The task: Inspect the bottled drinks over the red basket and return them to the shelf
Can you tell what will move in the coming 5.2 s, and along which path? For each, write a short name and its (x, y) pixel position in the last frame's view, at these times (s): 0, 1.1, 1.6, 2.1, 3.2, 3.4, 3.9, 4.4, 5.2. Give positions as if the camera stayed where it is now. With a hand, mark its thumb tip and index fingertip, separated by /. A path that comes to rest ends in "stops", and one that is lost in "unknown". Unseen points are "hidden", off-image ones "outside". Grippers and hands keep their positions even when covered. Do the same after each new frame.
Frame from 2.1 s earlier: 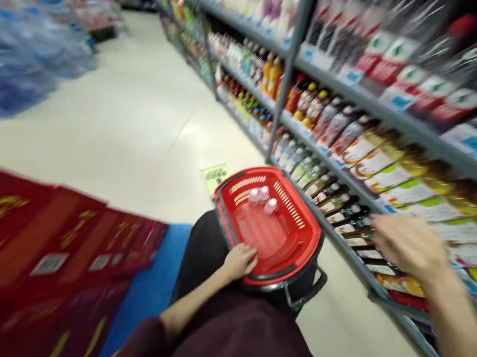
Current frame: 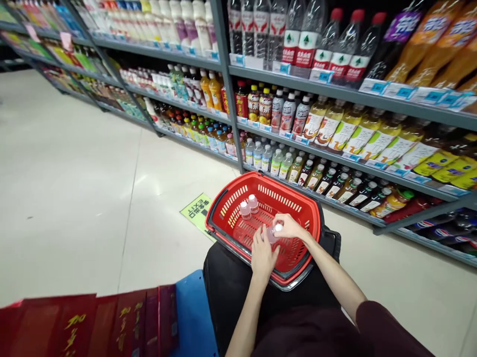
pale pink drink bottle with white label: (274, 233) (285, 246) stops
left hand: (274, 244)/(266, 224) (284, 266)/(276, 245) (281, 264)/(275, 243) (280, 262)/(275, 242) (282, 262)/(276, 241) (282, 261)/(276, 242) (284, 260)/(275, 240) (283, 264)/(274, 238) (278, 260)/(271, 238)
right hand: (274, 233)/(274, 228) (295, 224)/(280, 229) (292, 222)/(279, 229) (291, 223)/(280, 229) (291, 224)/(282, 231) (291, 224)/(281, 230) (294, 223)/(282, 230) (293, 223)/(281, 228) (288, 224)/(284, 228)

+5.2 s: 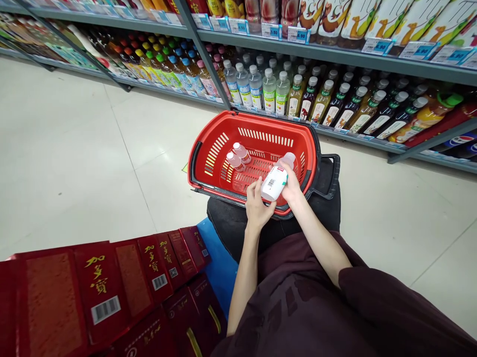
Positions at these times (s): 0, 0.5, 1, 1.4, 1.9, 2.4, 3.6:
pale pink drink bottle with white label: (277, 178) (276, 180) (276, 180) (276, 180) (276, 180) (276, 180) (265, 181)
left hand: (273, 198)/(260, 177) (285, 205)/(265, 180) (285, 205)/(265, 180) (285, 205)/(265, 181) (284, 204)/(265, 180) (282, 204)/(265, 180) (252, 199)/(247, 182)
right hand: (280, 159)/(277, 166) (276, 164)/(271, 164) (276, 164)/(271, 164) (275, 162)/(270, 164) (276, 162)/(269, 165) (277, 161)/(270, 165) (282, 156)/(270, 157)

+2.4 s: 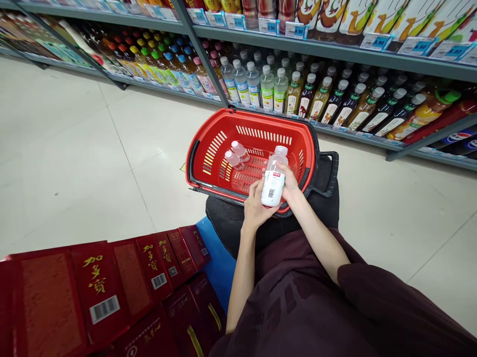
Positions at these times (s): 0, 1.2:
pale pink drink bottle with white label: (274, 178) (264, 179)
left hand: (281, 202)/(263, 178) (250, 198)/(245, 180)

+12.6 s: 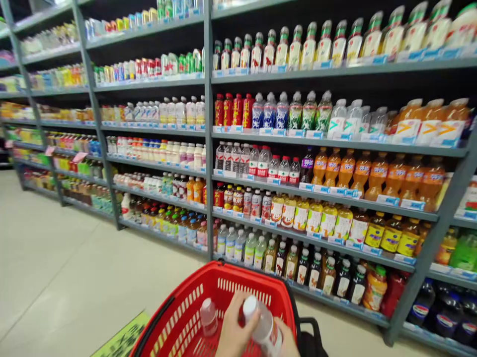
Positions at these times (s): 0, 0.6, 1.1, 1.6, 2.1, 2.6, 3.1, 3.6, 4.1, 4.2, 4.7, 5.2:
pale pink drink bottle with white label: (263, 328) outside outside outside (249, 355) (248, 356) (246, 350) (245, 353) (246, 349) (245, 352) (243, 356) outside
left hand: (257, 310)/(254, 300) (222, 342)/(228, 329) (232, 338)/(238, 332) (234, 330)/(240, 326) (232, 328)/(241, 330) (230, 329)/(235, 322) (223, 329)/(231, 325) (233, 334)/(233, 330) (231, 333)/(233, 330) (231, 331)/(234, 330) (230, 331)/(234, 332) (231, 335)/(236, 328)

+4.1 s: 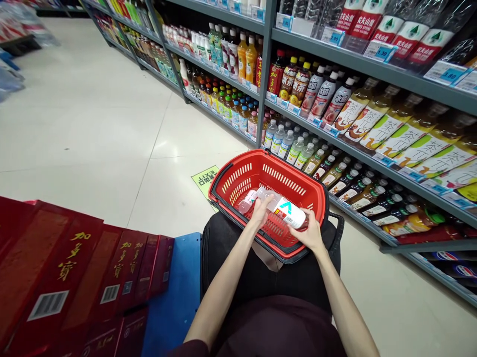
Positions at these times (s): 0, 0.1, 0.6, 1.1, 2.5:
left hand: (274, 194)/(274, 194) (274, 193)/(274, 194) (273, 193)/(274, 195) (274, 196)/(276, 193) (288, 206)/(281, 189)
right hand: (289, 226)/(298, 210) (288, 226)/(298, 212) (291, 226)/(296, 220) stops

